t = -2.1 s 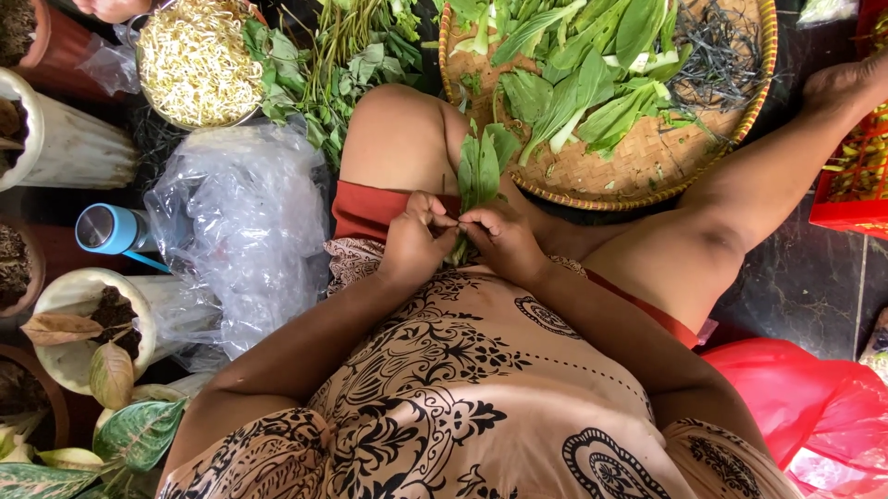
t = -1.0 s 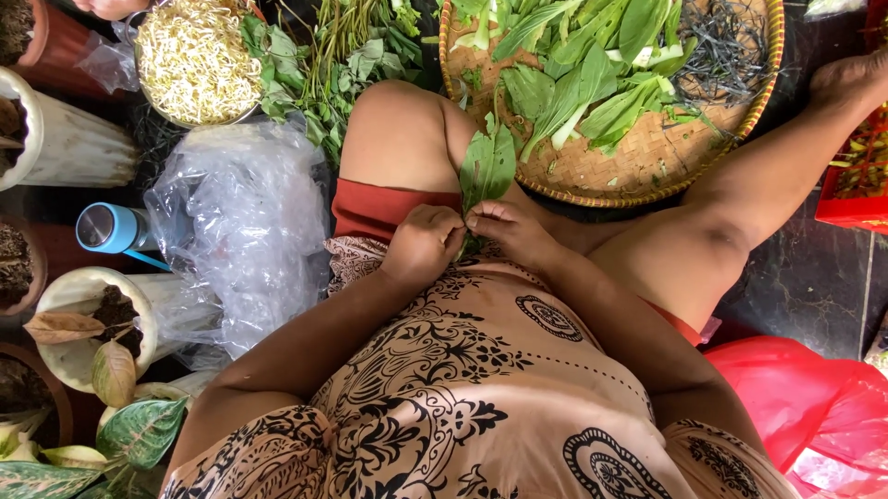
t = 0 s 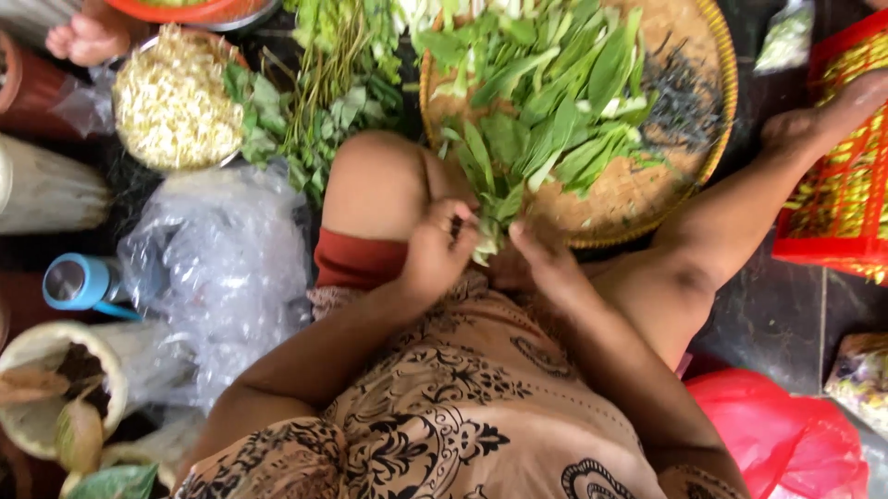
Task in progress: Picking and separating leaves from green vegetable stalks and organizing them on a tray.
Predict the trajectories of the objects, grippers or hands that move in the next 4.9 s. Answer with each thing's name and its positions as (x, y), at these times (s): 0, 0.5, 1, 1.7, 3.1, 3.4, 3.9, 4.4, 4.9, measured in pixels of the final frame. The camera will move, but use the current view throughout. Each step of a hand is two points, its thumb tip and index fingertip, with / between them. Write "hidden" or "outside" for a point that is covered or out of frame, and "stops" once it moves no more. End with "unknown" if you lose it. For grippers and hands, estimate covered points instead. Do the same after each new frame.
bunch of bok choy leaves: (493, 194) (541, 80) outside outside hidden hidden hidden hidden hidden
bunch of bok choy leaves: hidden hidden hidden hidden (511, 67) (469, 40) (462, 72) (518, 113) (510, 82)
left hand: (472, 224)/(470, 214) (501, 102)/(502, 92) (486, 103)/(485, 94) (506, 112)/(509, 117) (520, 110)/(532, 122) (495, 80)/(511, 75) (474, 92)/(492, 98) (507, 116)/(536, 150) (514, 123)/(516, 142)
right hand: (516, 228)/(509, 239) (570, 98)/(580, 98) outside (550, 43)/(562, 33) (520, 130)/(523, 125) (528, 118)/(519, 109) (503, 219)/(515, 226) (558, 85)/(562, 83) (508, 147)/(508, 130)

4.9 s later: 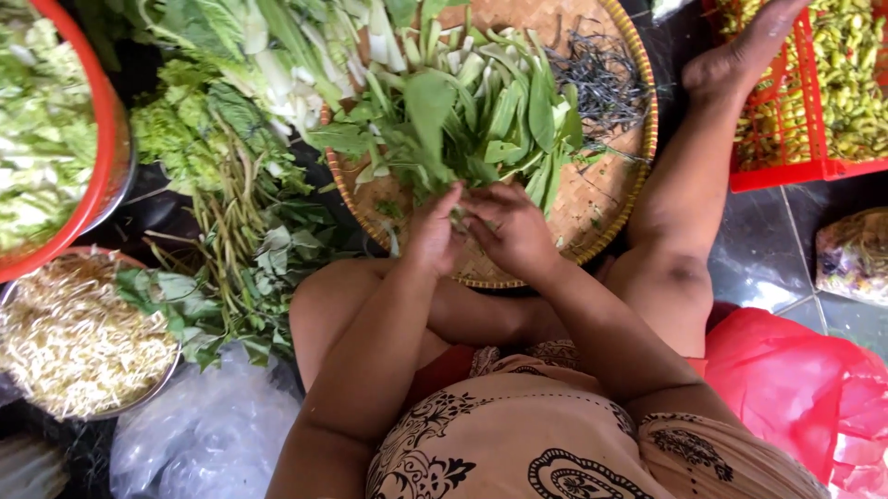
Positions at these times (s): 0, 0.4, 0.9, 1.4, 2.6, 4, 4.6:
bunch of bok choy leaves: (433, 141) (429, 145) (420, 135) (458, 138) (510, 220) (511, 282) (497, 297)
left hand: (456, 180)/(462, 189) (447, 180)/(450, 180) (446, 179)/(446, 172) (476, 191)/(479, 179) (510, 276)/(500, 262) (517, 326)/(523, 324) (512, 327)/(513, 322)
right hand: (467, 219)/(459, 202) (585, 116)/(579, 110) (556, 74)/(561, 67) (558, 142)/(545, 149) (523, 281)/(521, 263) (512, 305)/(507, 292) (529, 331)/(524, 313)

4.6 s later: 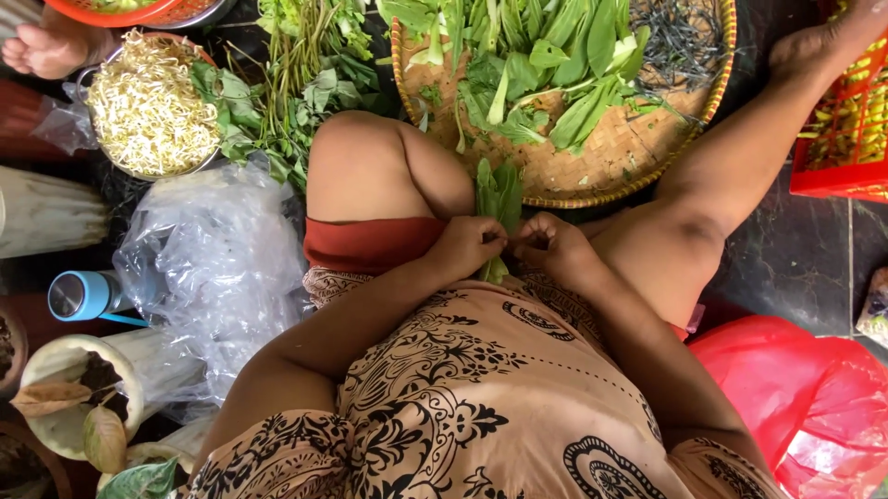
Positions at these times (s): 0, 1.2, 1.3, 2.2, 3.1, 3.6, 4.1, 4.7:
bunch of bok choy leaves: (497, 211) (496, 215) (496, 217) (500, 209) (504, 207) (509, 204) (509, 213) (505, 191)
left hand: (501, 241)/(506, 240) (487, 234)/(490, 237) (488, 236)/(491, 235) (497, 226)/(493, 232) (492, 230)/(515, 215) (501, 228)/(512, 230) (494, 225)/(486, 200) (494, 218)/(493, 223)
right hand: (517, 252)/(520, 239) (493, 246)/(503, 245) (493, 249)/(503, 250) (507, 229)/(498, 230) (511, 223)/(509, 227) (508, 227)/(509, 230) (514, 228)/(513, 226) (501, 222)/(501, 210)

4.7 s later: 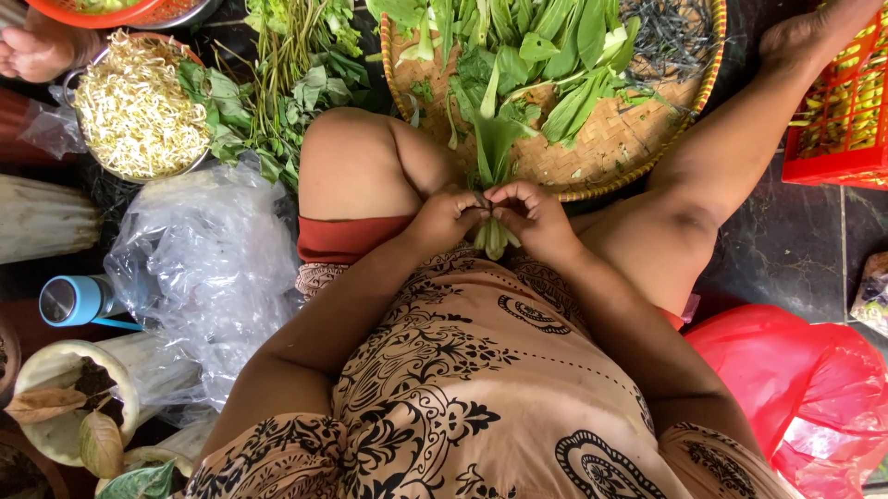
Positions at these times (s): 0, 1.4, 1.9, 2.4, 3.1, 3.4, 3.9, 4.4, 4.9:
bunch of bok choy leaves: (494, 177) (497, 196) (498, 195) (502, 176) (478, 99) outside outside stops
left hand: (483, 205)/(483, 211) (478, 204)/(476, 190) (482, 208)/(484, 206) (478, 209)/(474, 211) (415, 89)/(421, 92) (393, 49)/(392, 43) (426, 55)/(427, 53) (415, 33)/(444, 45) (419, 60)/(432, 62)
right hand: (491, 210)/(490, 198) (492, 212)/(485, 213) (494, 208)/(489, 210) (509, 203)/(505, 203) (490, 142)/(514, 127) outside outside outside outside

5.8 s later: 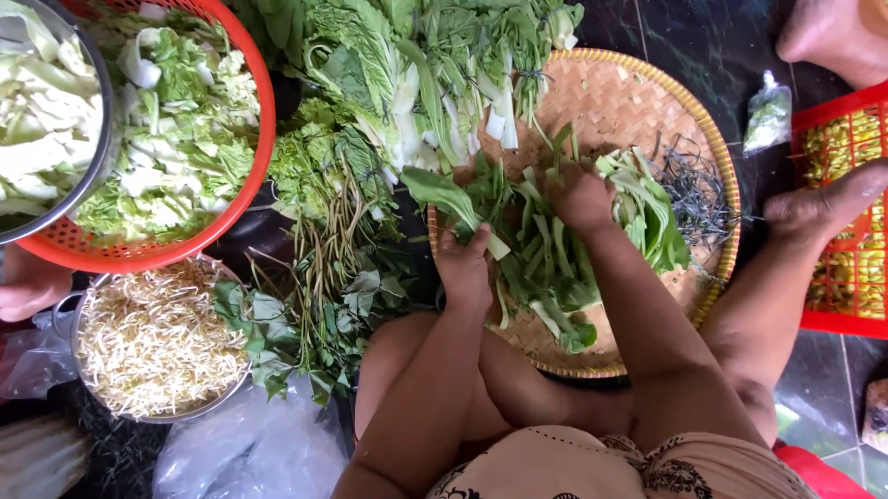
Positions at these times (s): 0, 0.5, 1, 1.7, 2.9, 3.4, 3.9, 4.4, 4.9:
bunch of bok choy leaves: (447, 200) (480, 193) (487, 202) (382, 209) (374, 217) (395, 212) (399, 220) (403, 214) (356, 240)
left hand: (484, 228)/(461, 218) (488, 225)/(488, 227) (533, 243)/(484, 225) (426, 223)/(426, 213) (411, 219)/(422, 229) (428, 222)/(436, 225) (427, 227)/(436, 231) (436, 223)/(441, 229) (385, 229)/(401, 237)
right hand: (550, 180)/(559, 168) (523, 208)/(515, 211) (557, 245)/(564, 229) (516, 181)/(509, 178) (489, 216)/(492, 222) (465, 231)/(451, 227) (476, 200)/(488, 191) (451, 263)/(446, 246) (414, 173)/(421, 156)

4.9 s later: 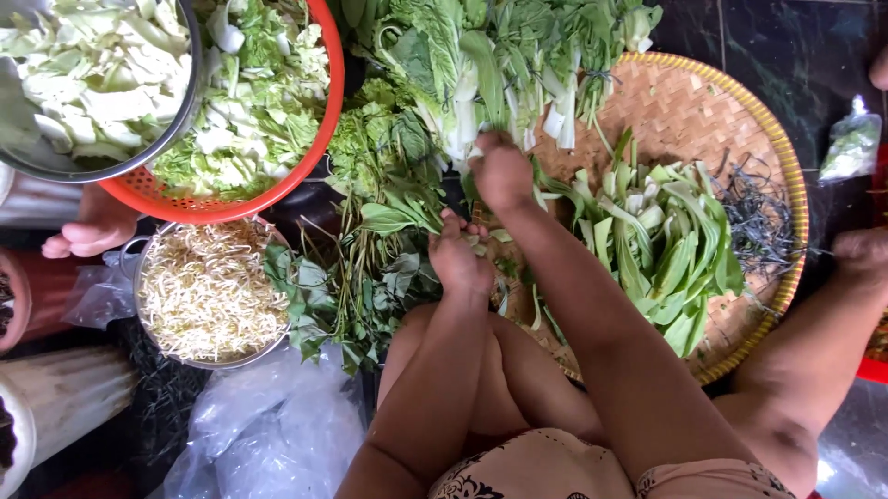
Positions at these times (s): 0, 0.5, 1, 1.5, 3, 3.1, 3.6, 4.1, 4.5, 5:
bunch of bok choy leaves: (409, 218) (424, 203) (422, 204) (461, 199) (434, 181) (435, 188) (438, 197) (459, 185) (412, 200) (440, 195)
left hand: (438, 211)/(453, 221) (449, 206)/(467, 211) (452, 210)/(463, 218) (490, 200)/(496, 216) (471, 205)/(457, 212) (470, 206)/(469, 215) (477, 203)/(485, 216) (491, 206)/(496, 219) (454, 205)/(455, 211) (485, 207)/(479, 217)
right hand: (472, 160)/(481, 144) (504, 245)/(494, 244) (492, 166)/(498, 167) (550, 167)/(548, 158) (508, 254)/(490, 241) (529, 224)/(516, 210) (530, 202)/(538, 200) (505, 225)/(496, 215) (494, 206)/(510, 215) (525, 189)/(529, 193)

